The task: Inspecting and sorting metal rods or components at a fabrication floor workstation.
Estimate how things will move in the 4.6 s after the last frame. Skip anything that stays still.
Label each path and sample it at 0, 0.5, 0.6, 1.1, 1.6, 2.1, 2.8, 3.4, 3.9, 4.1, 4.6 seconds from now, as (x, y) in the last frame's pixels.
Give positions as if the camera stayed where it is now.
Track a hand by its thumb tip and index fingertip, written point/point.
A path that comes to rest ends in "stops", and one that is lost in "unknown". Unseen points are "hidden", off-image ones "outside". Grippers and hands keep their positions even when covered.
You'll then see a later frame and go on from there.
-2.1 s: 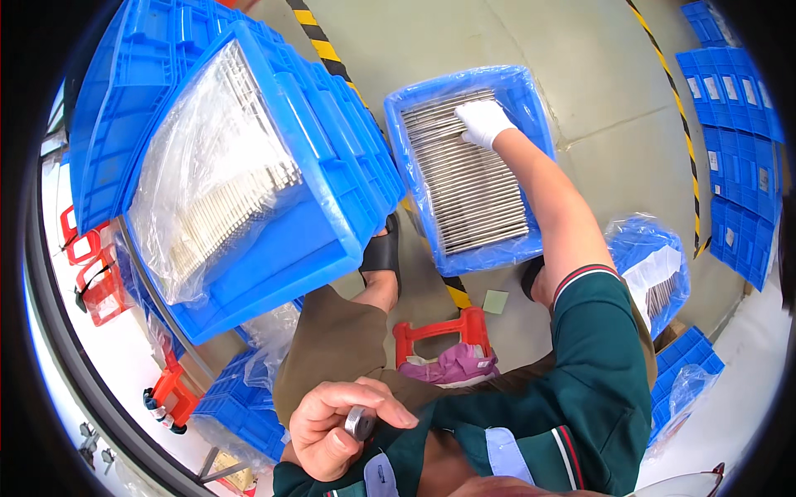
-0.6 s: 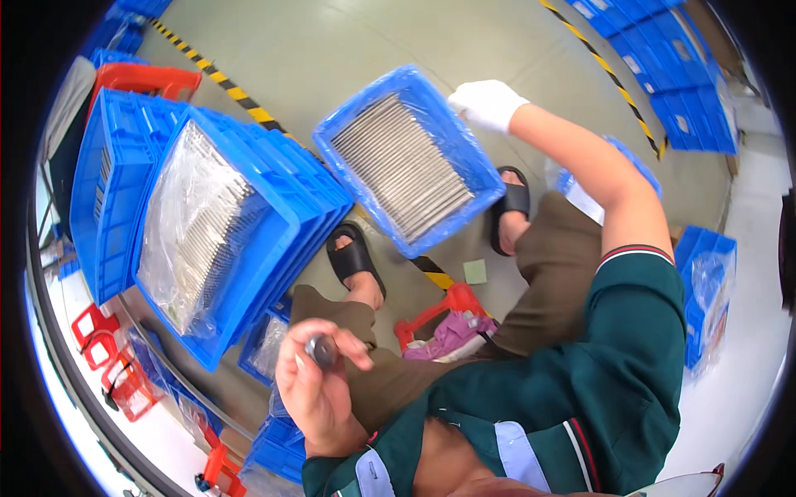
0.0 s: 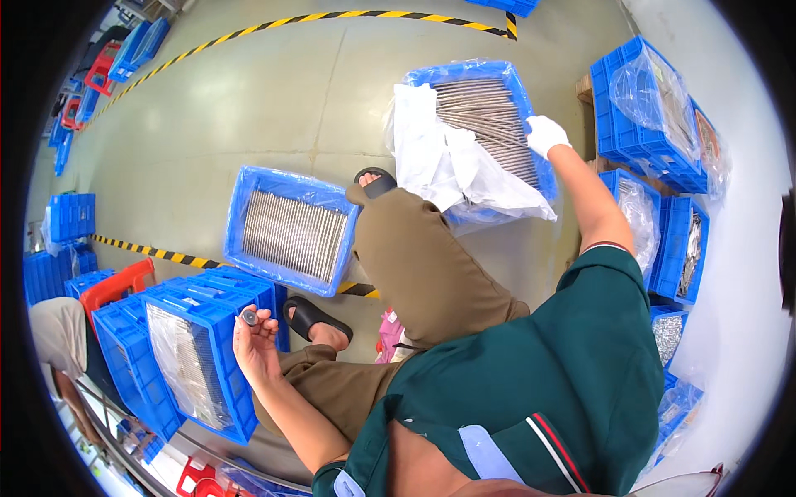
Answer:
round metal ring gauge: (250, 317) (255, 312) (254, 312) (253, 308) (247, 316) (243, 314) (224, 348) (243, 356) (234, 356) stops
bunch of metal rods: (479, 122) (467, 118) (467, 121) (504, 127) (499, 136) (490, 121) (236, 292) (243, 313) (243, 316) (244, 314) (256, 319)
left hand: (236, 320)/(250, 307) (240, 313)/(255, 306) (241, 312)/(255, 305) (241, 308)/(254, 300) (234, 320)/(247, 309) (231, 318)/(241, 304) (215, 358)/(224, 339) (234, 357)/(239, 341) (228, 361)/(235, 346) stops
right hand: (531, 130)/(528, 123) (488, 131)/(489, 127) (488, 129)/(488, 131) (520, 128)/(521, 129) (532, 141)/(531, 139) (517, 144)/(527, 144) (269, 281)/(277, 267) (271, 296)/(277, 278) (280, 297)/(288, 278) (280, 297)/(284, 279) (285, 304)/(291, 287)

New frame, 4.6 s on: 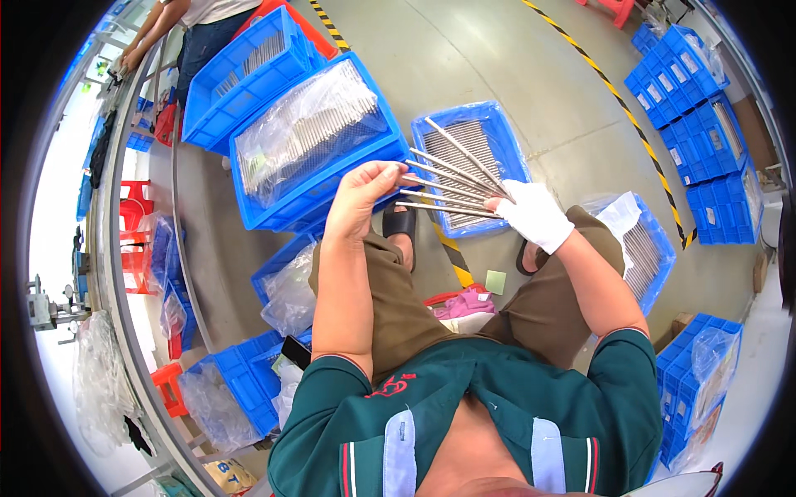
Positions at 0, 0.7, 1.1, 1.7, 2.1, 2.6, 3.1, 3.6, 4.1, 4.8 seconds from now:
round metal ring gauge: (398, 173) (394, 171) (407, 185) (403, 182) (398, 176) (403, 192) (410, 197) (397, 170) (389, 148) (383, 166)
bunch of metal rods: (459, 180) (451, 180) (453, 184) (454, 186) (473, 199) (506, 195) (471, 190) (453, 182) (443, 172) (461, 192)
left hand: (394, 169)/(403, 171) (390, 168)/(399, 169) (405, 182)/(411, 178) (402, 180)/(411, 175) (396, 170)/(408, 172) (404, 191)/(412, 184) (410, 196)/(420, 189) (380, 160)/(409, 160) (381, 140)/(399, 138) (359, 158)/(393, 157)
right hand: (492, 202)/(495, 199) (488, 205)/(494, 205) (483, 213)/(487, 216) (480, 223)/(488, 226) (482, 238)/(491, 243) (484, 252)/(494, 254) (484, 259)/(489, 259) (498, 228)/(502, 219) (498, 198)/(502, 185) (487, 226)/(491, 214)

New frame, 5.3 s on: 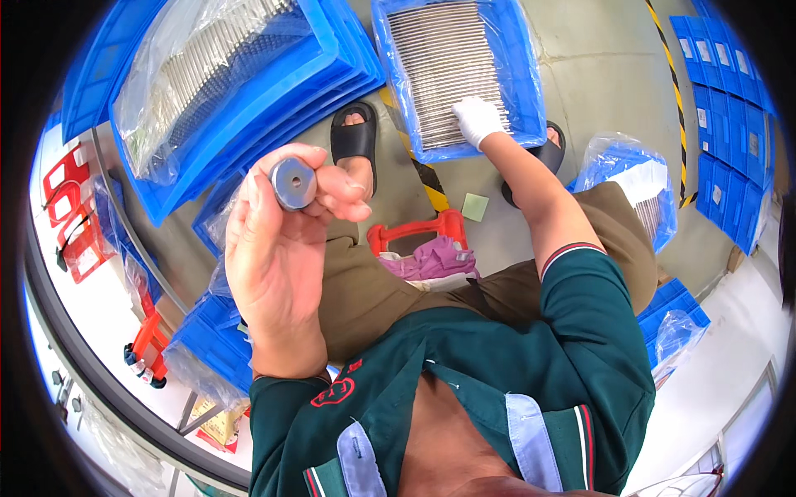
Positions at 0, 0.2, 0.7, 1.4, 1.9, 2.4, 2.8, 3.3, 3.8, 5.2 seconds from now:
round metal ring gauge: (294, 184) (289, 187) (289, 199) (306, 192) (488, 432) (560, 433) (597, 430) (628, 424) (608, 368) (497, 263)
white wrapping sheet: (639, 181) (639, 181) (639, 181) (639, 181) (639, 181) (639, 181) (615, 236) (618, 228) (631, 256) (646, 265)
left hand: (239, 178)/(316, 151) (240, 180)/(308, 157) (243, 192)/(309, 169) (255, 189)/(328, 163) (423, 469)/(528, 404) outside outside (641, 441)/(648, 409) (619, 372)/(626, 346) (476, 243)/(525, 252)
right hand: (461, 115)/(460, 114) (445, 125)/(445, 126) (493, 99)/(497, 102) (510, 105)/(515, 107) (663, 185)/(663, 180) (607, 262)/(611, 258) (562, 264)/(572, 254) (578, 245)/(609, 235) (633, 251)/(636, 246) (581, 213)/(579, 215)

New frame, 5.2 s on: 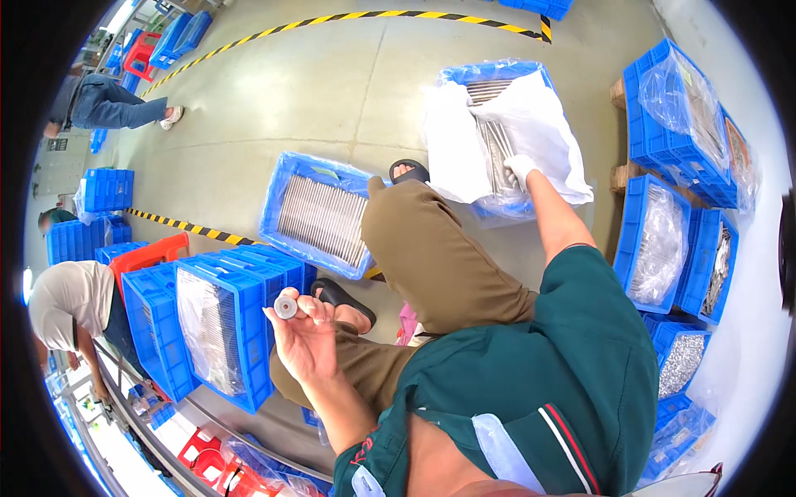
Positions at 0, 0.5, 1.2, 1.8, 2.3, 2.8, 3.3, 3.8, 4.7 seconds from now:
round metal ring gauge: (286, 307) (292, 302) (298, 298) (294, 309) (266, 282) (252, 277) hidden hidden hidden
bunch of metal rods: (496, 152) (495, 149) (511, 148) (533, 156) (509, 128) (304, 165) (268, 251) (267, 188) (262, 184)
single metal rod: hidden hidden hidden hidden hidden hidden (281, 266) (223, 257) (253, 190)
left hand: (262, 310)/(290, 292) (270, 307)/(298, 289) (275, 301)/(302, 284) (275, 311)/(299, 295) (243, 291)/(268, 277) (237, 282)/(255, 268) (249, 285)/(248, 277) (221, 305)/(224, 301) (277, 242)/(291, 238)
right hand: (502, 164)/(502, 167) (493, 166)/(500, 167) (505, 152)/(513, 161) (548, 148)/(558, 144) (532, 148)/(540, 152) (351, 165)/(368, 169) (301, 240)/(322, 245) (295, 205)/(303, 214) (264, 200)/(263, 213)

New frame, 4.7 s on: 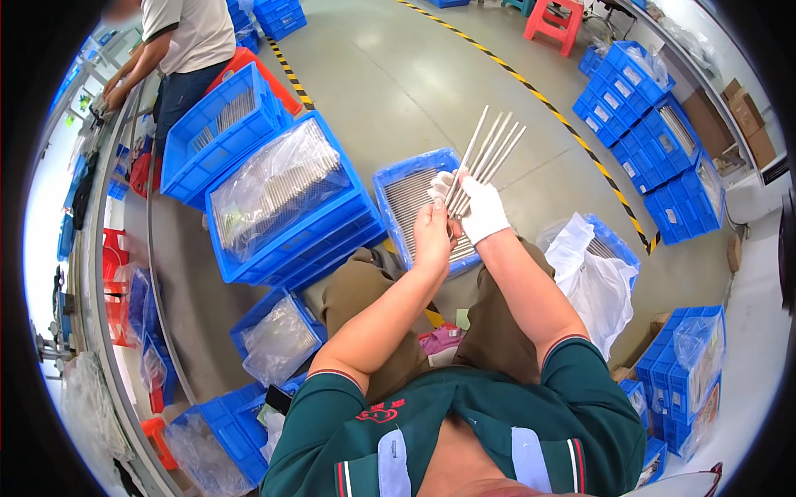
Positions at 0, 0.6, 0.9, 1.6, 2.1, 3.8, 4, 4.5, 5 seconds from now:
bunch of metal rods: (485, 162) (463, 173) (440, 195) (433, 197) (438, 195) (431, 214) (426, 216) (426, 226) (424, 227)
left hand: (440, 200)/(449, 209) (370, 202)/(388, 205) (350, 194)/(386, 190) (380, 199)/(392, 190) (384, 193)/(393, 185) (370, 205)/(381, 206) (383, 221)/(388, 214) (372, 212)/(381, 214) (376, 224)/(379, 216)
right hand: (465, 169)/(453, 174) (472, 204)/(474, 212) (463, 221)/(467, 222) (458, 224)/(469, 223) (454, 227)/(460, 227) (457, 238)/(459, 248) (450, 240)/(452, 254) (449, 243)/(456, 257) (447, 244)/(459, 259)

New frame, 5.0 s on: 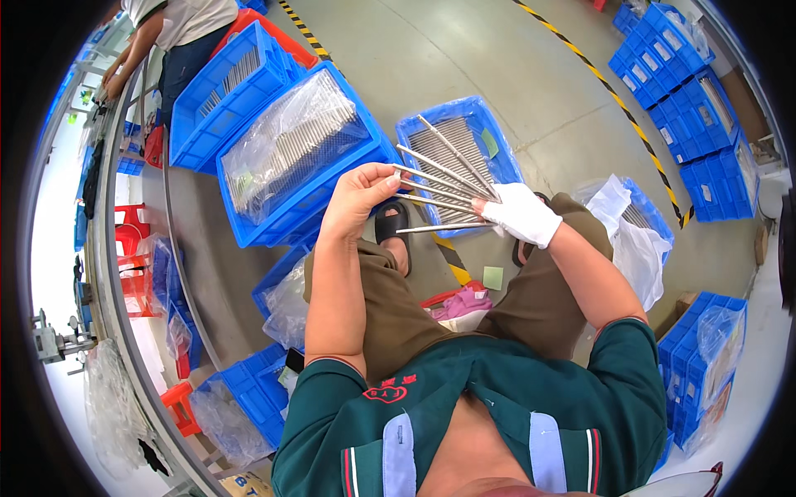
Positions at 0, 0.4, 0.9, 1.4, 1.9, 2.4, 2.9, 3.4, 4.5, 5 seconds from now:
round metal ring gauge: (396, 176) (399, 175) (408, 177) (401, 179) (356, 168) (389, 174) (367, 160) (384, 176) (405, 183) (392, 153)
bunch of metal rods: (449, 181) (448, 183) (452, 183) (446, 182) (459, 185) (445, 201) (445, 201) (441, 212) (437, 238) (446, 183)
left hand: (395, 179)/(399, 170) (401, 178)/(407, 169) (410, 180)/(415, 171) (403, 176)/(408, 176) (366, 166)/(371, 163) (385, 173)/(396, 175) (367, 163)/(376, 162) (383, 171)/(394, 171) (404, 184)/(412, 176) (373, 151)/(402, 147)
right hand: (474, 202)/(487, 218) (473, 203)/(483, 213) (477, 205)/(486, 214) (471, 209)/(482, 217) (482, 203)/(491, 212) (473, 219)/(481, 230) (474, 215)/(485, 231) (471, 228)/(482, 241) (470, 248)/(478, 256) (480, 216)/(480, 195)

